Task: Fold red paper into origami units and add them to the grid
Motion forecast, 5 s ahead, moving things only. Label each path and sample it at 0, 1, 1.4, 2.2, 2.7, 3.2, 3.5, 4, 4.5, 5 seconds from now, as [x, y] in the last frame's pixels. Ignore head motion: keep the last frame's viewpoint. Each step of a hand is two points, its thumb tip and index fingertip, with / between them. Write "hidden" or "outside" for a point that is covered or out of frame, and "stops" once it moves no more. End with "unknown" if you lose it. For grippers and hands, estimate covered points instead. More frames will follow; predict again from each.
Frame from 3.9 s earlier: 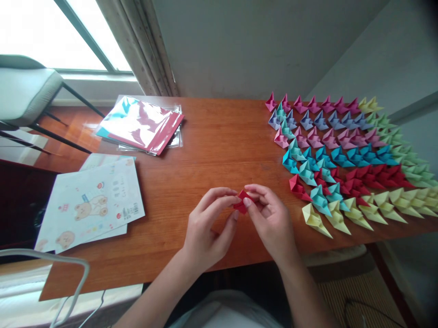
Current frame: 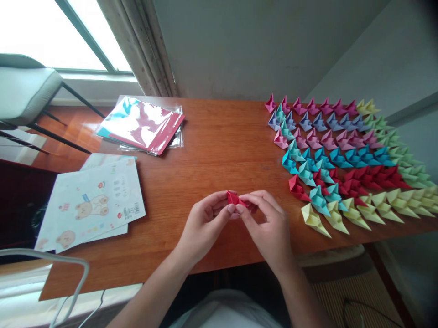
red origami boat: [235, 200] [234, 201] [233, 202] [238, 206] [238, 207] [237, 204] [236, 201] [239, 209] [241, 206] [240, 205]
left hand: [239, 207]/[239, 197] [239, 206]/[237, 206] [236, 207]/[237, 209] [240, 211]/[241, 216] [240, 212]/[240, 217] [242, 211]/[241, 215] [238, 206]/[234, 204] [241, 215]/[238, 214] [241, 212]/[238, 202] [238, 212]/[238, 201]
right hand: [241, 205]/[238, 201] [240, 209]/[234, 208] [238, 210]/[235, 214] [241, 202]/[236, 206] [241, 201]/[237, 206] [241, 202]/[239, 203] [242, 207]/[241, 206] [243, 212]/[242, 214] [246, 210]/[244, 211] [243, 208]/[240, 210]

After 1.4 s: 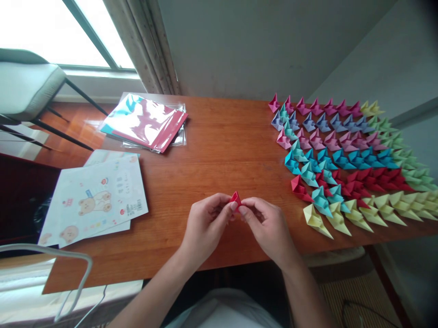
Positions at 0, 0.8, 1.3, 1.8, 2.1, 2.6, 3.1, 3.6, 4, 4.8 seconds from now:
red origami boat: [235, 200] [240, 205] [241, 206] [239, 203] [239, 200] [242, 208] [244, 205] [243, 204] [238, 207] [245, 207]
left hand: [239, 206]/[239, 208] [242, 210]/[243, 215] [242, 210]/[242, 216] [245, 210]/[243, 214] [241, 205]/[237, 203] [243, 214]/[240, 213] stops
right hand: [241, 209]/[237, 213] [244, 201]/[238, 205] [243, 200]/[239, 205] [243, 201]/[241, 202] [244, 206]/[244, 205] [245, 211]/[244, 213] [248, 209]/[247, 210] [246, 207]/[242, 209] [248, 209]/[245, 207] [251, 211]/[247, 211]

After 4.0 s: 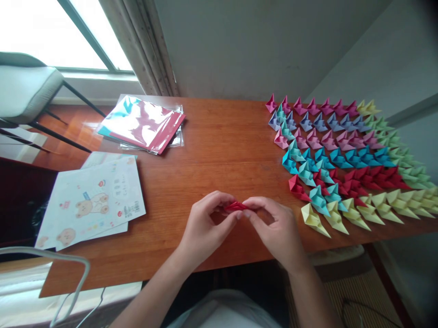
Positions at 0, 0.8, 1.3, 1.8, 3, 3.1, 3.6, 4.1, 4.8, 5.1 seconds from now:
red origami boat: [235, 207] [242, 207] [243, 207] [240, 211] [244, 202] [243, 202] [242, 204] [238, 204] [318, 186] [394, 187]
left hand: [240, 212]/[237, 207] [241, 211]/[243, 212] [239, 211]/[242, 209] [236, 210]/[243, 211] [229, 205]/[235, 204] [229, 204]/[234, 203] [224, 201]/[230, 196] [224, 202]/[231, 196] [224, 203]/[231, 197] [228, 205]/[235, 200]
right hand: [246, 209]/[243, 207] [249, 211]/[244, 211] [250, 212]/[245, 211] [247, 213]/[243, 213] [262, 206]/[259, 208] [262, 206]/[259, 207] [263, 207]/[258, 206] [248, 206]/[244, 207] [336, 191]/[335, 191] [401, 193]/[406, 193]

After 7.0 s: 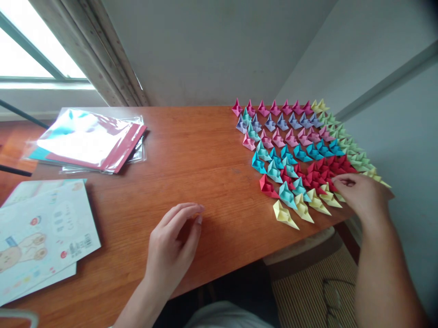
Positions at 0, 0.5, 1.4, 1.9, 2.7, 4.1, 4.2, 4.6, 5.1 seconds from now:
empty clear plastic sleeve: [135, 154] [135, 154] [135, 154] [135, 154] [135, 154] [116, 157] [115, 158] [117, 157] [126, 157]
left hand: [197, 219]/[204, 215] [197, 220]/[204, 215] [156, 188]/[145, 169] [159, 185]/[146, 165] [147, 175]/[141, 161] [63, 155]/[74, 142] [52, 154]/[63, 139] [53, 154]/[63, 140] [106, 167]/[114, 159]

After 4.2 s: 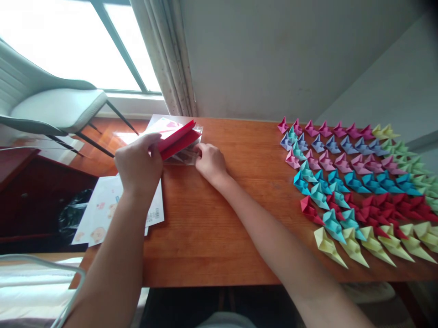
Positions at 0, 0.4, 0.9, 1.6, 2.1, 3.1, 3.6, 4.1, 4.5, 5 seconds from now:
plastic pack of colored paper: [165, 138] [166, 137] [171, 139] [164, 131] [150, 124] [162, 136] [162, 135] [163, 136] [166, 138] [168, 138]
empty clear plastic sleeve: [183, 153] [185, 152] [192, 154] [199, 136] [197, 126] [186, 149] [194, 127] stops
left hand: [155, 144]/[161, 135] [156, 145]/[161, 136] [180, 159]/[184, 154] [149, 143]/[151, 134] [135, 140]/[136, 128] [164, 148]/[169, 140] [163, 148]/[169, 141] [168, 151]/[173, 146] [176, 156]/[177, 148] [179, 157]/[180, 154]
right hand: [201, 157]/[193, 152] [203, 151]/[203, 152] [193, 152]/[196, 156] [220, 143]/[213, 142] [222, 140]/[214, 142] [192, 150]/[193, 146] [170, 190]/[170, 189] [175, 193]/[170, 191] [197, 182]/[188, 177] [191, 168]/[191, 153]

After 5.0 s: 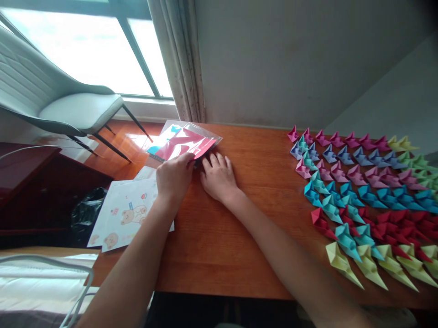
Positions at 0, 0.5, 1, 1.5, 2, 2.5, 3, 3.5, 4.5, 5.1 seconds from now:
red square paper sheet: [201, 149] [199, 150] [200, 152] [213, 160] [249, 224] [258, 237] [256, 239] [249, 236] [261, 238] [258, 238]
left hand: [192, 162]/[192, 159] [189, 162]/[194, 156] [188, 165]/[193, 155] [194, 166]/[196, 158] [218, 190]/[226, 181] [250, 272]/[256, 239] [235, 265]/[249, 258] [228, 254]/[240, 234] [265, 289]/[272, 257] [264, 291]/[268, 254]
right hand: [202, 173]/[203, 158] [199, 155]/[201, 161] [207, 159]/[206, 163] [229, 172]/[228, 178] [280, 230]/[285, 243] [281, 236]/[277, 228] [288, 244]/[280, 234] [278, 256]/[270, 246] [294, 240]/[289, 229] [293, 243]/[291, 244]

